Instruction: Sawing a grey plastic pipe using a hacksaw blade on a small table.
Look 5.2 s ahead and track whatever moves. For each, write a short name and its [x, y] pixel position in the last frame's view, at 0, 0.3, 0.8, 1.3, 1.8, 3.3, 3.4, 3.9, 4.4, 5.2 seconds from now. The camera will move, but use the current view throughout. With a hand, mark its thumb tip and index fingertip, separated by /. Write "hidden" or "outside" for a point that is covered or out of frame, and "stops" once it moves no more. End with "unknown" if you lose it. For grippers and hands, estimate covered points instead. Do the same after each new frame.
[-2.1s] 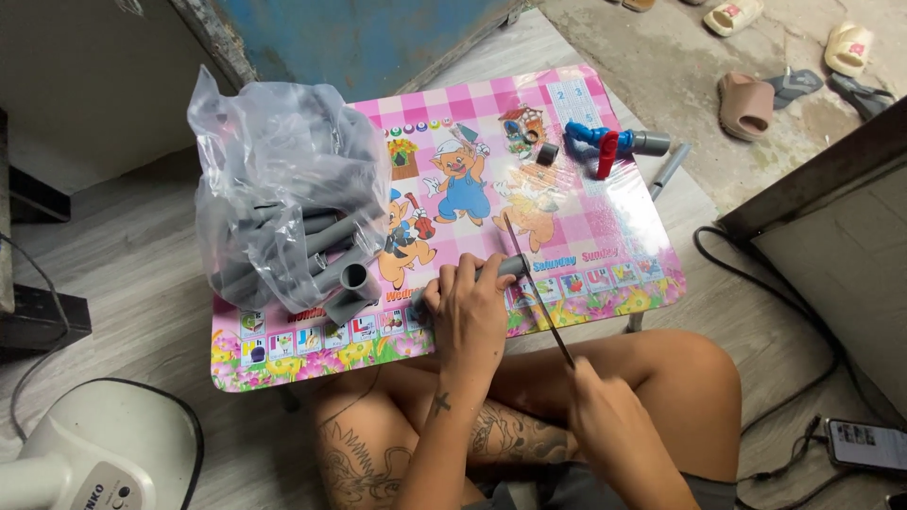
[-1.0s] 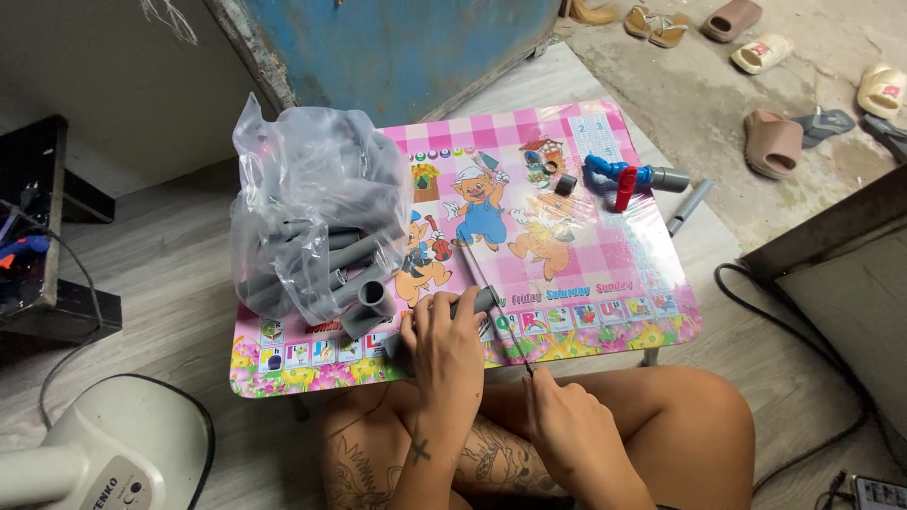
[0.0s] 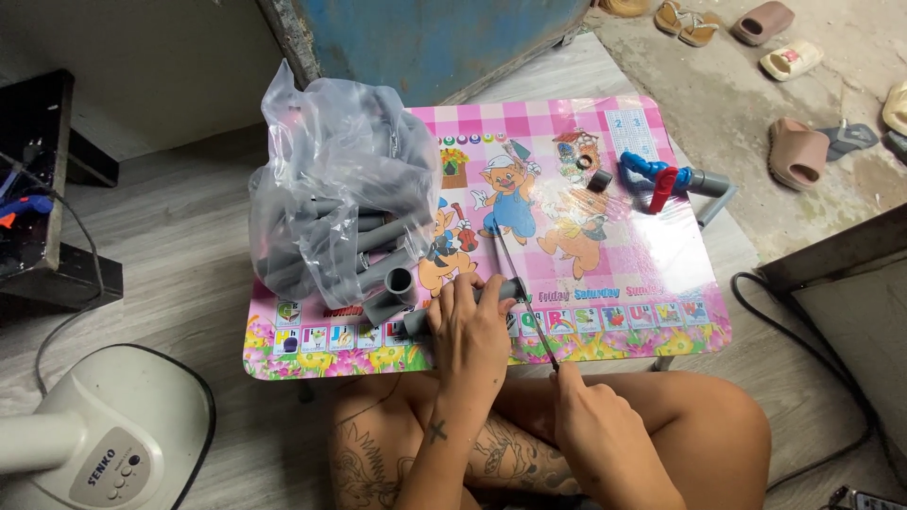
hacksaw blade: [524, 295] [518, 285] [521, 285] [534, 317] [524, 286] [526, 298] [543, 331] [537, 322] [534, 316] [548, 341]
right hand: [581, 408]/[573, 407] [564, 397]/[564, 388] [566, 408]/[560, 395] [577, 438]/[581, 437] [565, 394]/[564, 395] [567, 406]/[567, 405] [585, 436]/[595, 450] [582, 436]/[583, 438] [567, 418]/[579, 429] [579, 432]/[605, 450]

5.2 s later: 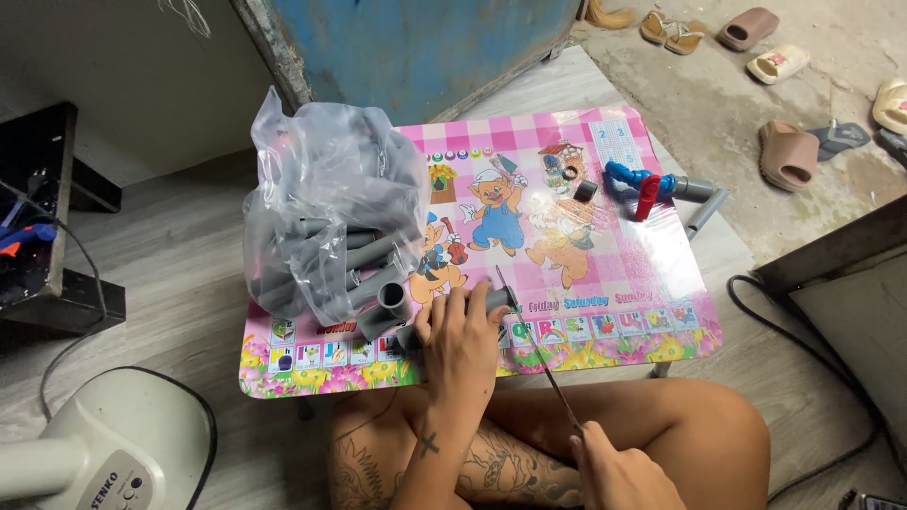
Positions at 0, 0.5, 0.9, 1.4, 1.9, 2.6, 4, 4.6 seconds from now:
hacksaw blade: [539, 351] [544, 347] [549, 346] [548, 327] [536, 318] [534, 329] [528, 314] [529, 317]
right hand: [571, 442]/[599, 459] [580, 480]/[598, 449] [597, 481]/[612, 445] [618, 417]/[606, 373] [612, 429]/[606, 401] [610, 467]/[598, 448] [562, 407]/[579, 435] [572, 428]/[574, 434]

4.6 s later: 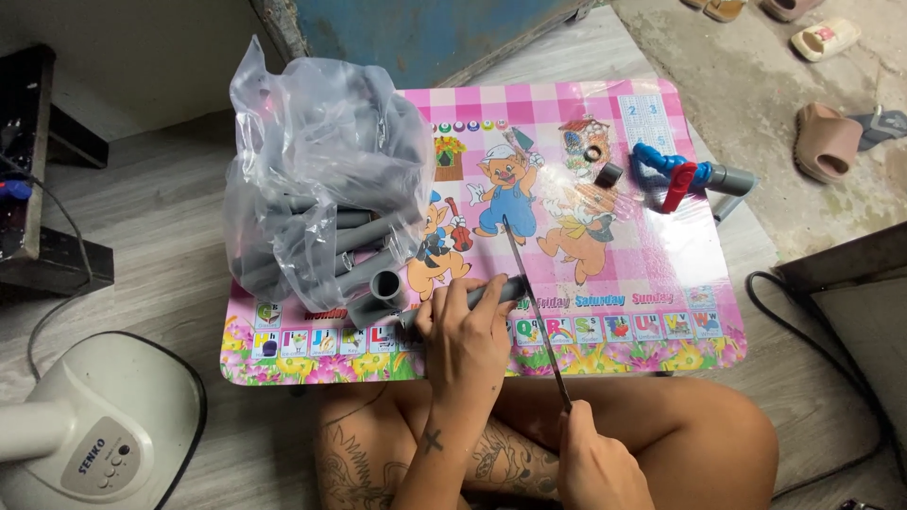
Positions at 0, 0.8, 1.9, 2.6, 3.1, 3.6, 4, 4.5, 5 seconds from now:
hacksaw blade: [537, 313] [551, 349] [580, 352] [514, 250] [514, 255] [552, 333] [536, 307] [539, 319] [504, 238]
right hand: [576, 436]/[577, 441] [576, 470]/[591, 479] [602, 472]/[613, 466] [548, 364]/[553, 377] [562, 390]/[557, 385] [593, 466]/[607, 467] [587, 433]/[583, 423] [587, 457]/[585, 442] [558, 355]/[551, 362]

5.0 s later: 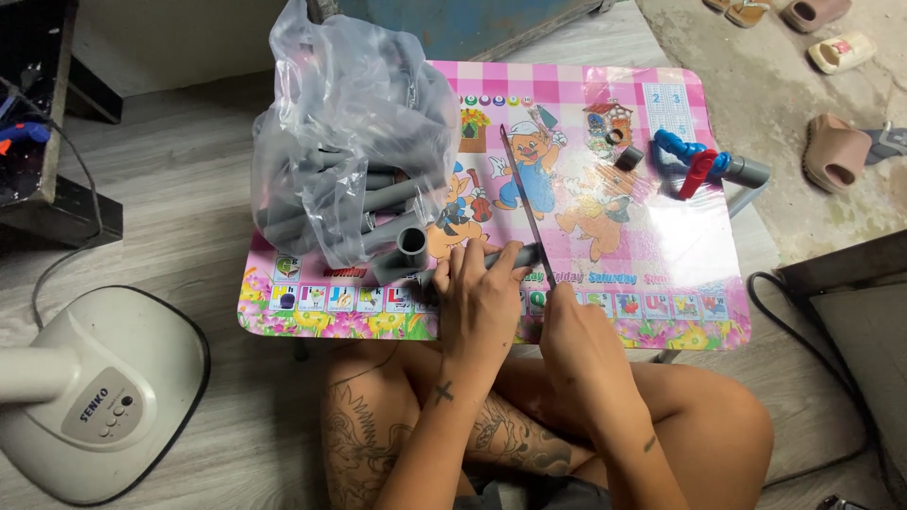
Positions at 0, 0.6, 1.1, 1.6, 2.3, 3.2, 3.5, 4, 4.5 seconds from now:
hacksaw blade: [527, 210] [537, 240] [559, 301] [553, 287] [564, 322] [539, 239] [588, 275] [548, 263] [547, 261]
right hand: [571, 326]/[564, 332] [576, 358]/[573, 357] [600, 427]/[600, 423] [602, 432]/[593, 411] [593, 439]/[607, 442] [583, 369]/[580, 371] [599, 392]/[609, 409] [573, 371]/[587, 387] [574, 366]/[586, 380]

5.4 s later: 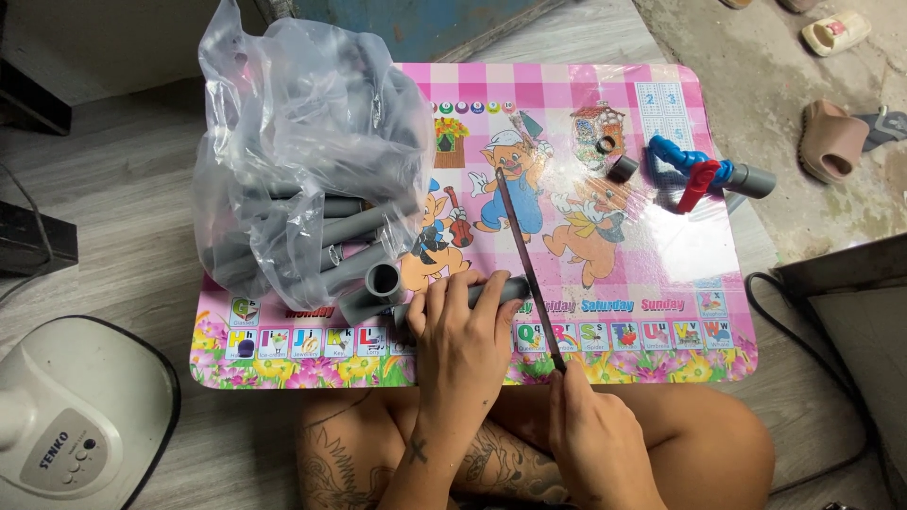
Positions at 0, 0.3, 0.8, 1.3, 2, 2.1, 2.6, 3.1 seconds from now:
hacksaw blade: [530, 272] [530, 271] [534, 276] [537, 292] [542, 307] [536, 299] [526, 282] [529, 287]
right hand: [557, 389]/[568, 382] [557, 386]/[567, 391] [572, 407]/[574, 402] [581, 427]/[578, 424] [596, 457]/[588, 446] [589, 430]/[584, 435] [570, 397]/[562, 397] [576, 420]/[568, 417]

